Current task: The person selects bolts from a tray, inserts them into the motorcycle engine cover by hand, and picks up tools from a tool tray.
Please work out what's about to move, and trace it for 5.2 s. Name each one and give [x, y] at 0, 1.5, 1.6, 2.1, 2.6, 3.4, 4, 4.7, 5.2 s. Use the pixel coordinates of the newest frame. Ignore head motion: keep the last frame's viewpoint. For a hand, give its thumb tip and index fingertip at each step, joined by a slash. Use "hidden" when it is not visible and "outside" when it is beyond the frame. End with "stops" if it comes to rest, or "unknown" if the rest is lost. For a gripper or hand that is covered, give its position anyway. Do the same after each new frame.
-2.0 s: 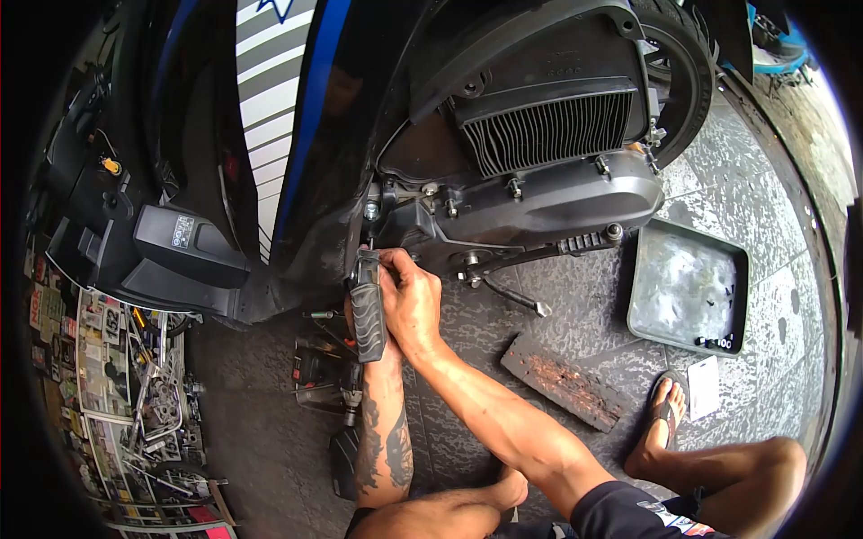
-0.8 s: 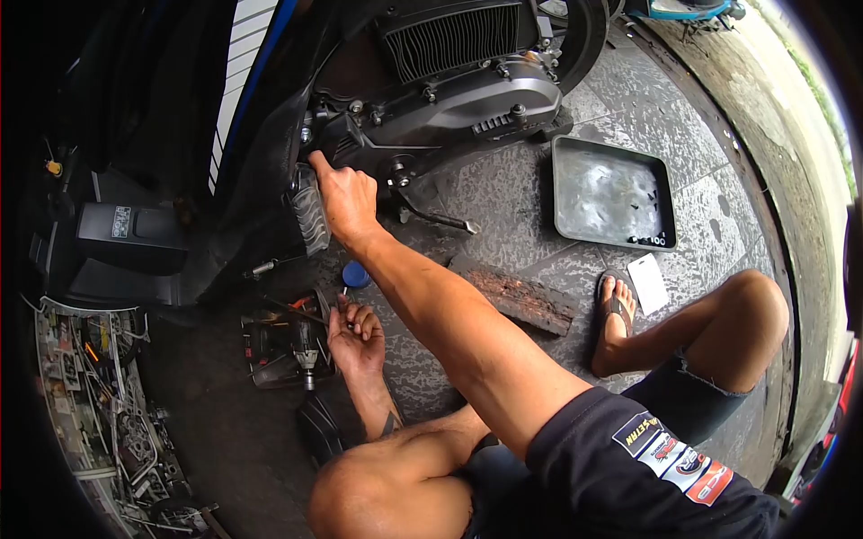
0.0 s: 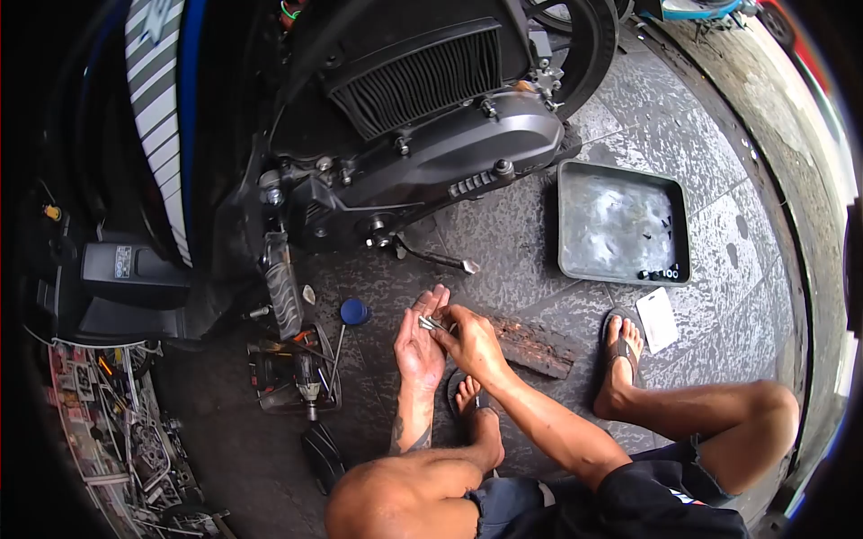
handful of silver bolts: [430, 323] [503, 280] [503, 280] [500, 267] [480, 279] hidden hidden hidden hidden
single silver bolt: hidden [536, 218] [537, 219] [529, 230] [515, 243] [385, 241] [375, 239] hidden hidden
left hand: [409, 309]/[429, 292] [496, 250]/[502, 259] [495, 253]/[504, 264] [492, 246]/[503, 261] [473, 262]/[485, 269] [356, 285]/[369, 281] [369, 311]/[387, 304] [375, 311]/[392, 305] [357, 252]/[372, 248]
right hand: [439, 331]/[446, 314] [539, 230]/[537, 228] [538, 227]/[539, 228] [530, 240]/[528, 238] [517, 258]/[516, 254] [389, 258]/[390, 253] [378, 251]/[382, 252] [387, 247]/[389, 239] [381, 254]/[382, 241]

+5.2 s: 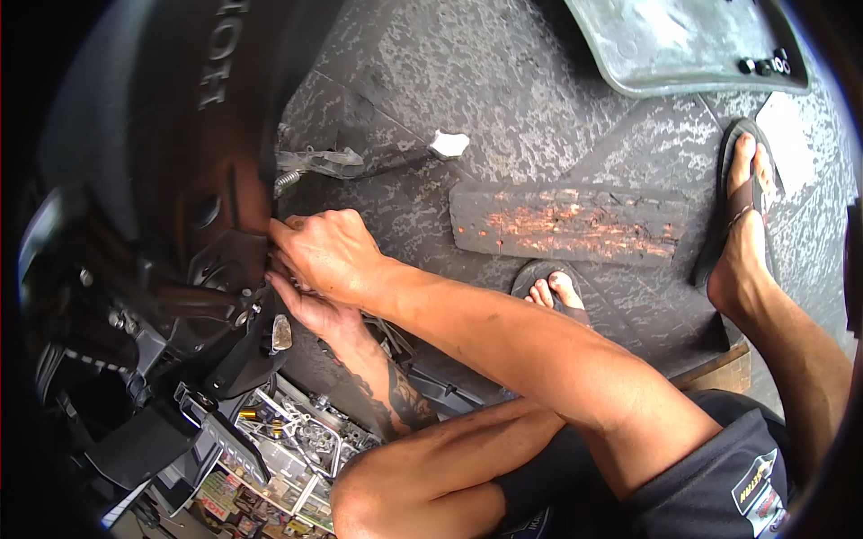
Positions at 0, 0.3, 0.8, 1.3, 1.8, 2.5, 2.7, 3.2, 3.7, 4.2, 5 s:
handful of silver bolts: hidden hidden [280, 310] [280, 309] [489, 262] hidden hidden hidden hidden hidden hidden
left hand: [275, 267]/[290, 238] [257, 294]/[276, 290] [255, 321]/[261, 283] [253, 326]/[262, 282] [475, 255]/[476, 229] [451, 324]/[472, 330] [421, 352]/[443, 356] [416, 382]/[432, 393] [356, 370]/[372, 370] [350, 338]/[373, 333] [358, 353]/[371, 348]
right hand: [295, 253]/[285, 232] [286, 252]/[291, 243] [274, 258]/[279, 250] [292, 253]/[288, 229] [494, 282]/[501, 252] [463, 342]/[459, 327] [491, 360]/[498, 347] [575, 368]/[581, 358] [584, 356]/[589, 345] [477, 385]/[483, 366] [396, 378]/[380, 379]

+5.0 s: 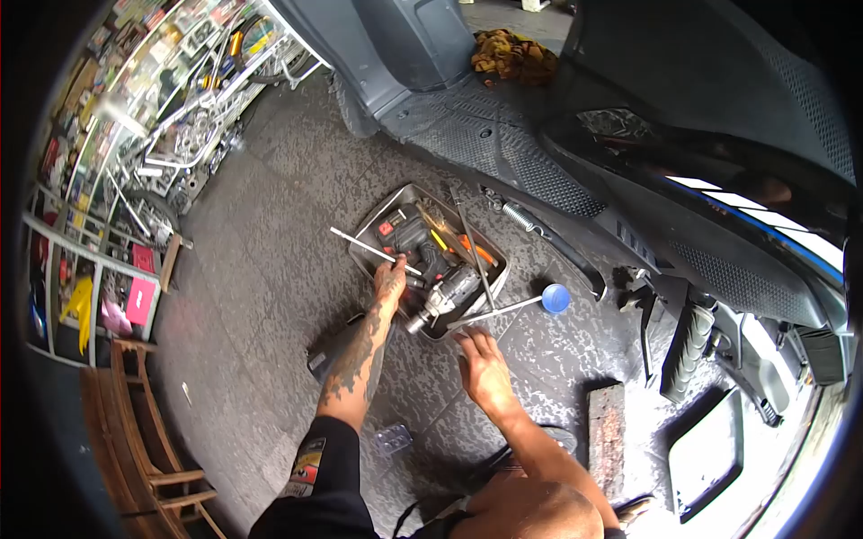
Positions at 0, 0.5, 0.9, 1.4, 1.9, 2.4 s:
metal T-handle socket wrench: [382, 255] [390, 265] [386, 250] [353, 285] [455, 353] [618, 452]
left hand: [403, 257]/[401, 267] [414, 263]/[412, 268] [396, 240]/[400, 256] [335, 252]/[347, 278] [419, 321]/[441, 340] [542, 426]/[551, 430]
right hand: [469, 357]/[458, 335] [446, 328]/[432, 314] [447, 332]/[439, 301] [449, 336]/[441, 314] [502, 405]/[497, 375] [638, 481]/[626, 471]

